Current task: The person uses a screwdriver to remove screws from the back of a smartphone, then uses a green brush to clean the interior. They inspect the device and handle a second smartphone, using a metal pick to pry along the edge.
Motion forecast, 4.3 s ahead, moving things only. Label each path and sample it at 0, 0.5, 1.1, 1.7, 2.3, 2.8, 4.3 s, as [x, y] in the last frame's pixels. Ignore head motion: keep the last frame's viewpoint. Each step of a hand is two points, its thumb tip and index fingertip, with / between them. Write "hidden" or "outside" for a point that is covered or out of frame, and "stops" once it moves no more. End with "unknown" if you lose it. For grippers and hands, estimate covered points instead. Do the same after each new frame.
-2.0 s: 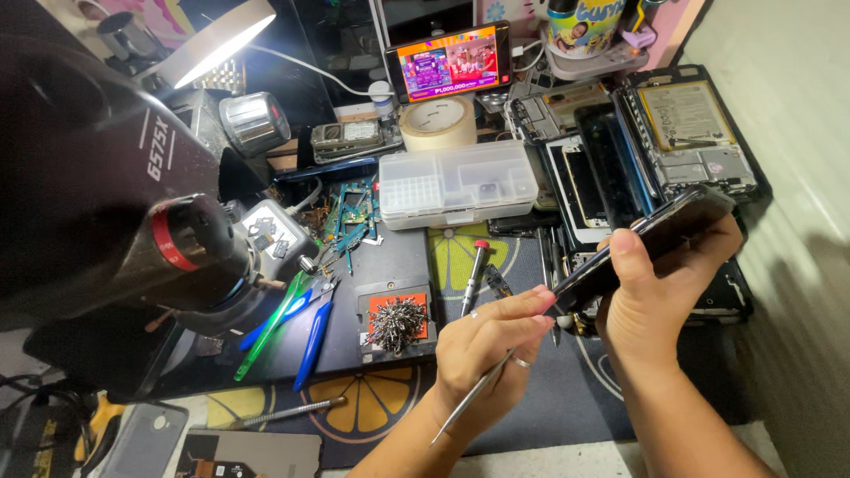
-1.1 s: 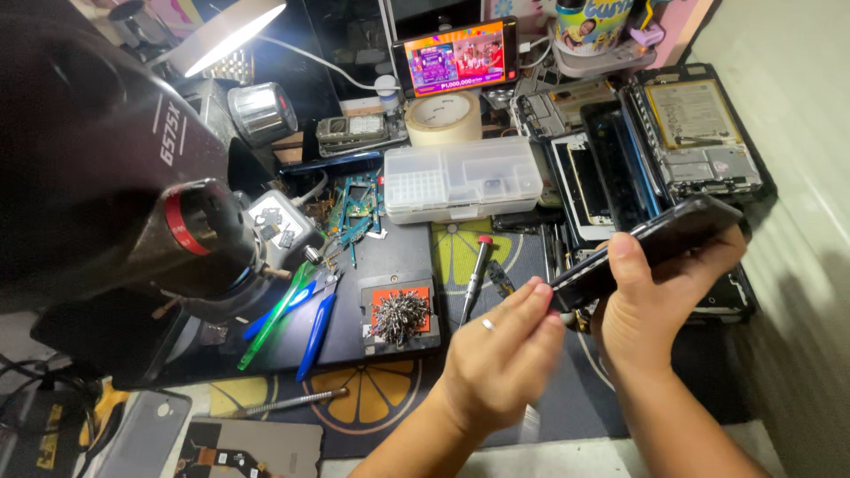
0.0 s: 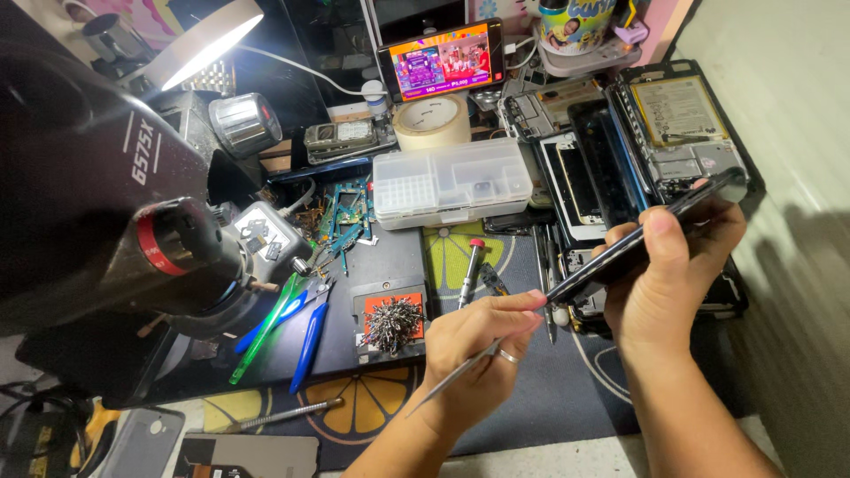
black smartphone: [643, 240] [647, 242] [626, 243] [608, 240] [574, 217] [585, 219] [592, 218]
flat metal pry tool: [460, 372] [481, 403] [496, 406] [460, 334] [464, 375] [436, 374] [426, 362]
left hand: [535, 319]/[527, 317] [538, 311]/[529, 310] [519, 309]/[518, 309] [513, 302]/[498, 304] [512, 310]/[504, 308] [518, 308]/[501, 302] [514, 315]/[501, 306]
right hand: [661, 212]/[700, 202] [662, 220]/[705, 202] [630, 217]/[690, 198] [606, 224]/[665, 193] [537, 262]/[586, 199] [552, 252]/[582, 198] [550, 267]/[610, 197]

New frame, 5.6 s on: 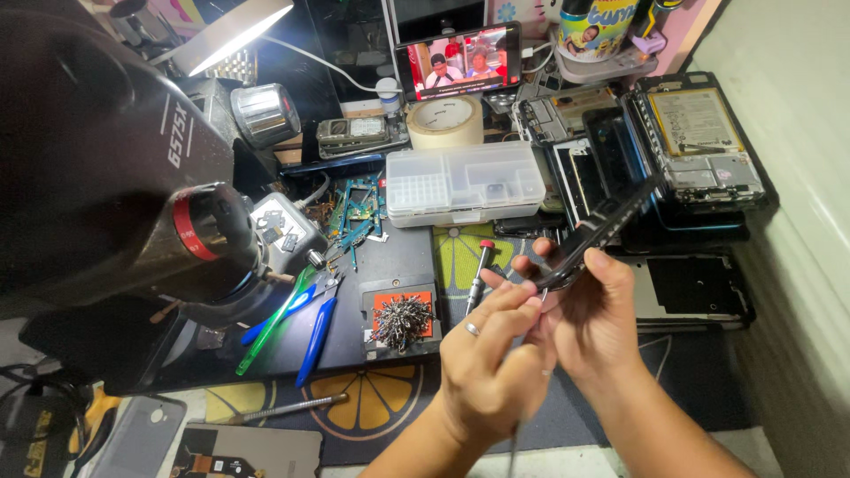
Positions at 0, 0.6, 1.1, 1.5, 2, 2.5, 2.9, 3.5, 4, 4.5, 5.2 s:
black smartphone: [595, 235] [552, 229] [522, 260] [471, 263] [462, 263] [458, 259] [463, 273] [490, 271] [491, 271] [475, 270] [484, 267]
flat metal pry tool: [515, 418] [440, 408] [447, 422] [457, 406] [434, 408] [428, 409] [422, 406] [393, 416] [392, 406] [491, 437] [399, 377]
left hand: [546, 317]/[532, 338] [497, 302]/[472, 330] [486, 313]/[473, 342] [475, 316]/[470, 346] [455, 299]/[446, 329] [453, 298]/[444, 322] [456, 308]/[444, 333] [462, 308]/[437, 325] [461, 315]/[439, 328] [473, 334]/[471, 340] [458, 291]/[447, 305]
right hand: [599, 253]/[548, 252] [564, 257]/[533, 231] [529, 270]/[510, 280] [479, 306]/[474, 315] [510, 305]/[514, 295] [531, 280]/[524, 262] [443, 306]/[482, 237] [471, 295]/[521, 224] [468, 301]/[512, 230] [450, 294]/[488, 238] [450, 298]/[501, 233]

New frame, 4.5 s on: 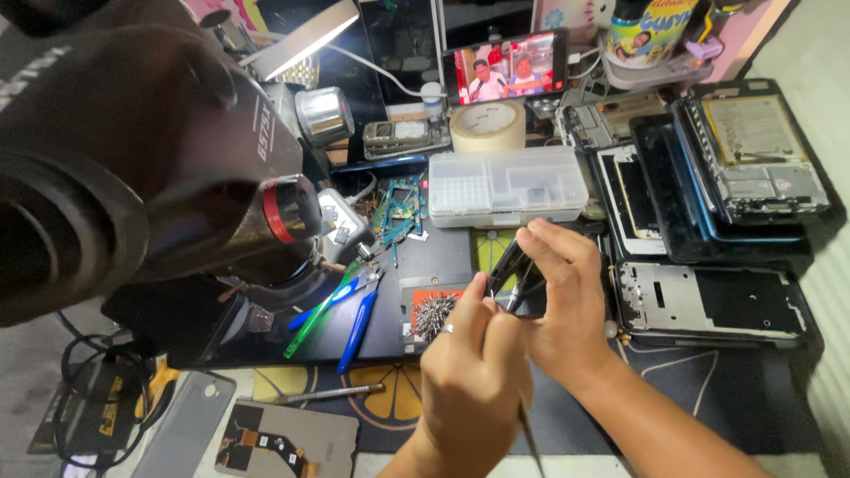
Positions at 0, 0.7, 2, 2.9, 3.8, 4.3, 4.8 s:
black smartphone: [511, 266] [520, 263] [548, 257] [538, 256] [534, 259] [532, 258] [547, 249]
flat metal pry tool: [526, 425] [437, 364] [482, 369] [447, 386] [473, 376] [398, 340] [461, 380]
left hand: [509, 326]/[508, 332] [495, 286]/[484, 298] [513, 303]/[512, 295] [500, 305]/[485, 314] [501, 289]/[490, 310] [496, 289]/[475, 300] [515, 289]/[512, 294]
right hand: [485, 290]/[526, 235] [486, 293]/[538, 230] [508, 281]/[571, 225] [505, 286]/[557, 230] [498, 283]/[553, 236] [496, 289]/[542, 238] [517, 274]/[572, 225]

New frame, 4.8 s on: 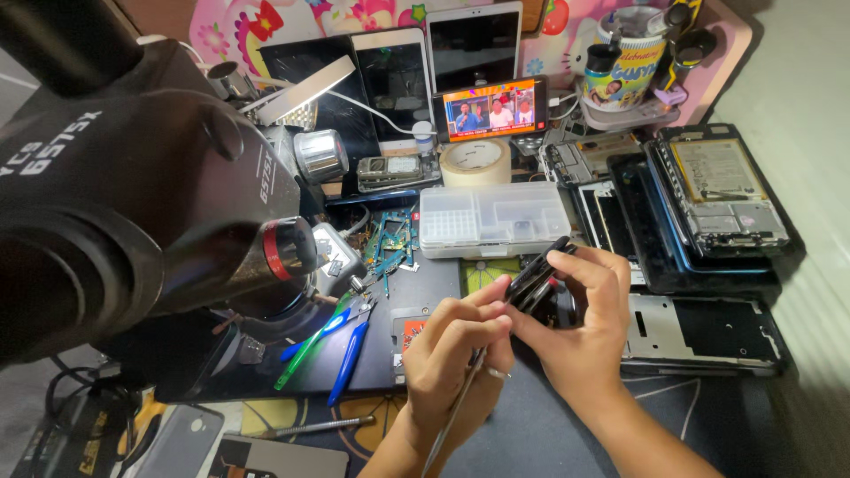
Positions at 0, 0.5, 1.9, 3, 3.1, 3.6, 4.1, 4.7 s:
black smartphone: [537, 279] [530, 278] [570, 262] [564, 264] [561, 269] [569, 262] stops
flat metal pry tool: [454, 409] [453, 386] [518, 392] [428, 350] [429, 358] [467, 357] [455, 341] [478, 374]
left hand: [506, 318]/[503, 323] [501, 309]/[491, 318] [532, 319]/[528, 324] [502, 304]/[491, 305] [494, 302]/[486, 306] [503, 323]/[499, 316] [503, 319]/[499, 314] [510, 326]/[510, 313]
right hand: [508, 303]/[559, 256] [505, 308]/[550, 253] [568, 254]/[610, 218] [580, 245]/[618, 213] [583, 244]/[621, 215] [593, 238]/[627, 210] stops

